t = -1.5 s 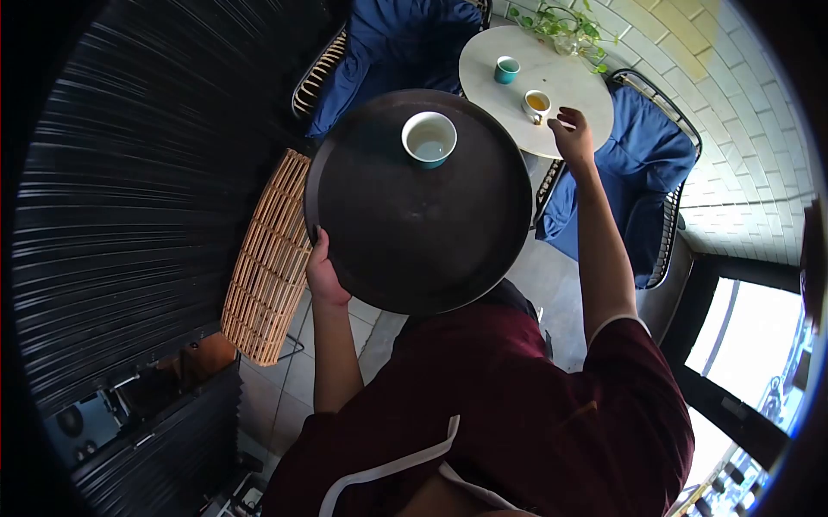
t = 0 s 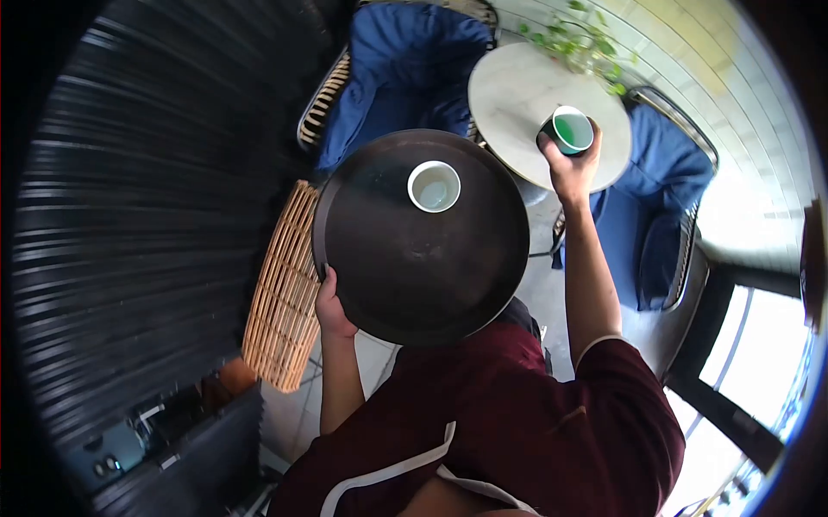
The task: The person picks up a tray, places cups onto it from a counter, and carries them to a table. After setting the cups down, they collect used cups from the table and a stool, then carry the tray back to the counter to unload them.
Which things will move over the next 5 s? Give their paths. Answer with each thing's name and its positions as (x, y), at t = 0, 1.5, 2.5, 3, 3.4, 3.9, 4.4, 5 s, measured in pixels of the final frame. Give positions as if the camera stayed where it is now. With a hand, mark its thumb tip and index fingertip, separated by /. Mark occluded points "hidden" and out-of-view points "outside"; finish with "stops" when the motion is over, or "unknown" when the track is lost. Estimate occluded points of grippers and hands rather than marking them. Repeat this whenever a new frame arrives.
round dark brown tray: (422, 237) (586, 497) (642, 460) (641, 460) (641, 461) (640, 462) (640, 476) (643, 489)
teal cup with white interior: (433, 187) (611, 495) (659, 446) (660, 446) (660, 445) (660, 445) (668, 462) (671, 477)
teal cup with white interior: (568, 131) outside (622, 471) (636, 448) (636, 445) (641, 472) (648, 510) (635, 509)
left hand: (328, 262)/(350, 245) (600, 479)/(598, 474) (644, 460)/(644, 452) unknown
right hand: (543, 132)/(578, 114) outside (626, 468)/(628, 471) (646, 449)/(640, 447) (644, 447)/(643, 442) (644, 471)/(646, 473) (640, 515)/(656, 509) (625, 516)/(648, 506)

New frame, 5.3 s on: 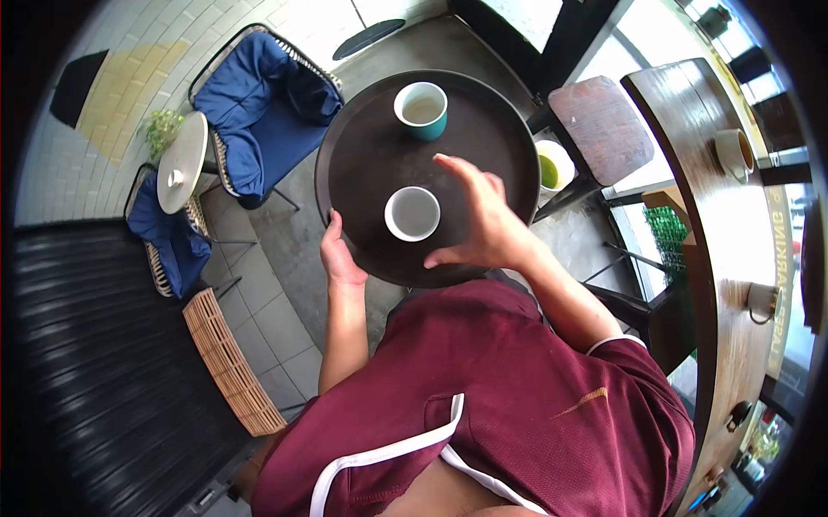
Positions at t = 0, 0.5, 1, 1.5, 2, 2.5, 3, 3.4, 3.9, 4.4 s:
round dark brown tray: (428, 178) (454, 214) (485, 297) (547, 336) (546, 347) (522, 342) (486, 332) (418, 307) (396, 228) (408, 182)
teal cup with white interior: (422, 111) (478, 146) (541, 247) (595, 286) (579, 292) (547, 282) (492, 269) (404, 240) (380, 169) (387, 150)
teal cup with white interior: (413, 213) (429, 245) (448, 307) (507, 359) (516, 375) (498, 371) (464, 365) (402, 348) (382, 288) (402, 242)
tall white mug with gold handle: (762, 300) (762, 300) (762, 300) (762, 300) (768, 285) (772, 288) (724, 323) (576, 257) (534, 184) (538, 157)
left hand: (334, 205)/(357, 192) (351, 206)/(376, 197) (392, 240)/(421, 240) (458, 315)/(486, 310) (452, 359)/(476, 342) (422, 368)/(442, 347) (387, 370)/(405, 346) (328, 345)/(347, 325) (308, 271)/(326, 254) (330, 226)/(346, 211)
right hand: (436, 257)/(445, 156) (560, 250)/(562, 232) (575, 368)/(575, 351) (761, 324)/(766, 328) (774, 290)/(765, 282) (774, 304)/(768, 294) (724, 356)/(708, 345) (578, 278)/(573, 282) (527, 189)/(524, 202) (557, 152)/(549, 161)

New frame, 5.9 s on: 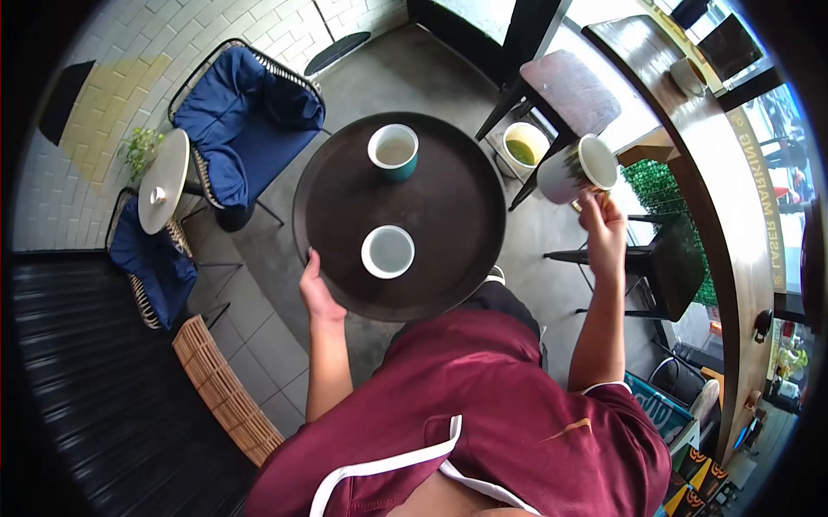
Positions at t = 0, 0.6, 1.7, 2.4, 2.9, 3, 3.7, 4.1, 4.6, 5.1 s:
round dark brown tray: (400, 216) (482, 222) (723, 257) (715, 247) (712, 240) (713, 240) (713, 230) (718, 231) (722, 218) (722, 208)
teal cup with white interior: (393, 151) (509, 152) (769, 237) (755, 230) (750, 224) (751, 223) (751, 217) (755, 220) (754, 212) (753, 204)
teal cup with white interior: (388, 252) (464, 253) (708, 234) (706, 235) (705, 235) (706, 233) (705, 220) (709, 214) (713, 193) (716, 183)
tall white mug with gold handle: (577, 169) (559, 215) (762, 284) (756, 275) (751, 268) (750, 266) (753, 260) (753, 258) (755, 247) (758, 233)
left hand: (312, 245)/(331, 231) (381, 230)/(405, 216) (704, 180)/(710, 194) (702, 180)/(707, 197) (698, 176)/(703, 194) (700, 176)/(706, 193) (698, 166)/(688, 159) (704, 168)/(694, 153) (713, 153)/(706, 140) (717, 143)/(711, 132)
right hand: (582, 190)/(580, 200) (561, 244)/(565, 250) (761, 300)/(751, 300) (757, 288)/(749, 286) (752, 279)/(744, 280) (751, 278)/(743, 278) (752, 269)/(744, 269) (752, 267)/(743, 274) (755, 252)/(745, 262) (759, 235)/(750, 243)

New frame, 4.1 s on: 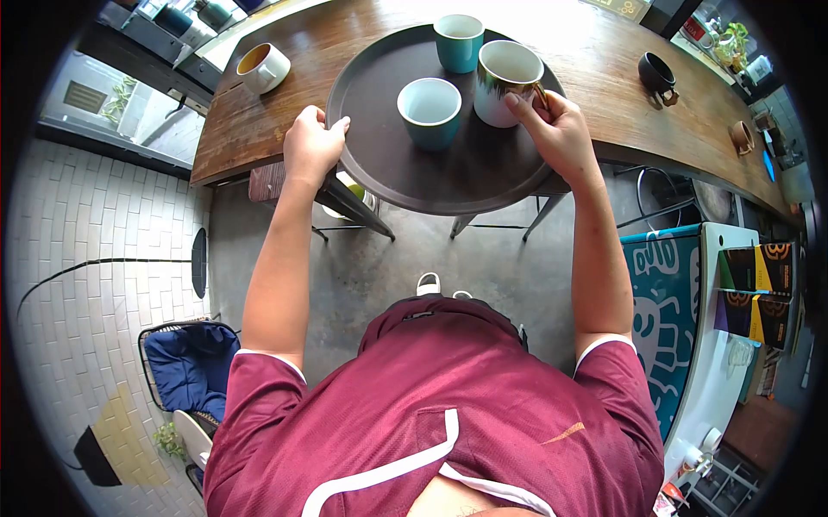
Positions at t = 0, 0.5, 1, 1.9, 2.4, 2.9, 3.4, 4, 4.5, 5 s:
round dark brown tray: (446, 119) (451, 89) (453, 69) (446, 59) stops
teal cup with white interior: (458, 43) (468, 23) (474, 10) stops
teal cup with white interior: (430, 112) (424, 78) (428, 56) (415, 49) stops
tall white mug with gold handle: (506, 83) (502, 61) (490, 41) stops
black cup with wooden handle: (656, 72) (656, 72) (656, 72) (656, 72) (659, 79) (615, 139) (361, 253) (309, 223) (311, 198) (313, 215)
left hand: (346, 116)/(325, 122) (355, 71)/(342, 70) (365, 43)/(354, 42) (362, 72)/(364, 77) (399, 148)/(399, 155) (360, 247)/(361, 249) (268, 361)/(275, 360) (263, 390)/(267, 389) (274, 373)/(279, 372) (272, 379)/(276, 377)
right hand: (510, 98)/(523, 114) (500, 71)/(517, 91) (484, 46)/(500, 63) (677, 85)/(673, 93) (678, 92)/(671, 104) (652, 155)/(639, 167) (386, 255)/(393, 270) (320, 218)/(317, 231) (319, 197)/(318, 202) (321, 220)/(323, 226)

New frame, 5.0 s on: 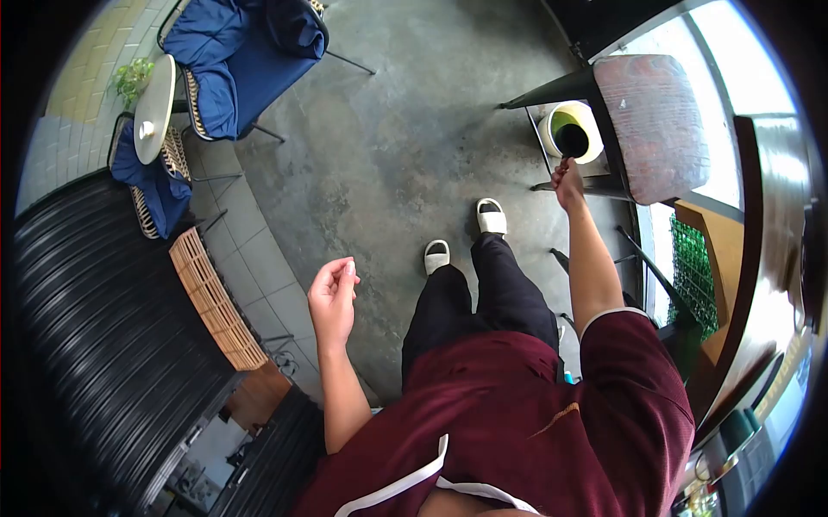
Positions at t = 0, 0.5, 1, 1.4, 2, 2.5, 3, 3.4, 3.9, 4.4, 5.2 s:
teal cup with white interior: (739, 425) (739, 425) (739, 425) (739, 425) (739, 425) (739, 425) (739, 425) (739, 425) (743, 421) (756, 397) (760, 389)
black cup with wooden handle: (571, 140) (563, 288) (586, 491) (643, 513) hidden (775, 392) (773, 381) stops
left hand: (349, 262)/(352, 255) (315, 284)/(320, 273) (548, 491)/(607, 482) (619, 509)/(674, 506) unknown
right hand: (568, 154)/(561, 159) (582, 315)/(564, 325) (589, 500)/(571, 495) outside/(632, 508) (685, 477)/(684, 477) (684, 476)/(681, 478) (684, 474)/(680, 475) (694, 482)/(696, 478) (707, 468)/(710, 458) (708, 472)/(711, 461) (659, 511)/(655, 508)

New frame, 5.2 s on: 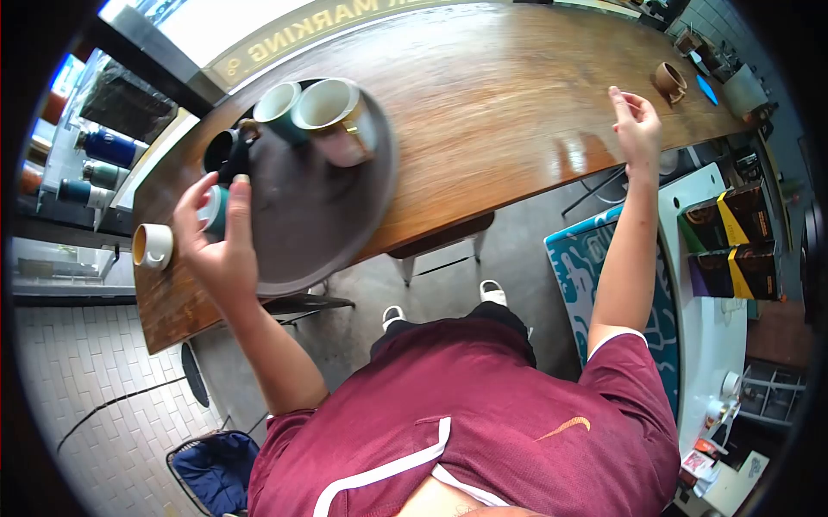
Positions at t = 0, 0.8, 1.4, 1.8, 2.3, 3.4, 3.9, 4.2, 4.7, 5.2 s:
light brown cup: (669, 80) (670, 78) (657, 118) (356, 412) (270, 410) (254, 305) (256, 309) (260, 331) (237, 408) (250, 305)
left hand: (241, 179)/(216, 175) (456, 141)/(438, 141) (391, 304)/(377, 297) (292, 482)/(283, 476) (284, 511)/(280, 508) (269, 473)/(269, 472) (273, 471)/(273, 470) (273, 479)/(272, 478) (227, 470)/(229, 469) (213, 408)/(223, 403)
right hand: (612, 85)/(619, 94) (674, 82)/(666, 88) (681, 146)/(664, 151) (412, 400)/(405, 403) (283, 399)/(291, 405) (262, 301)/(263, 303) (263, 307)/(264, 311) (271, 332)/(275, 335) (252, 397)/(263, 406) (310, 304)/(321, 319)

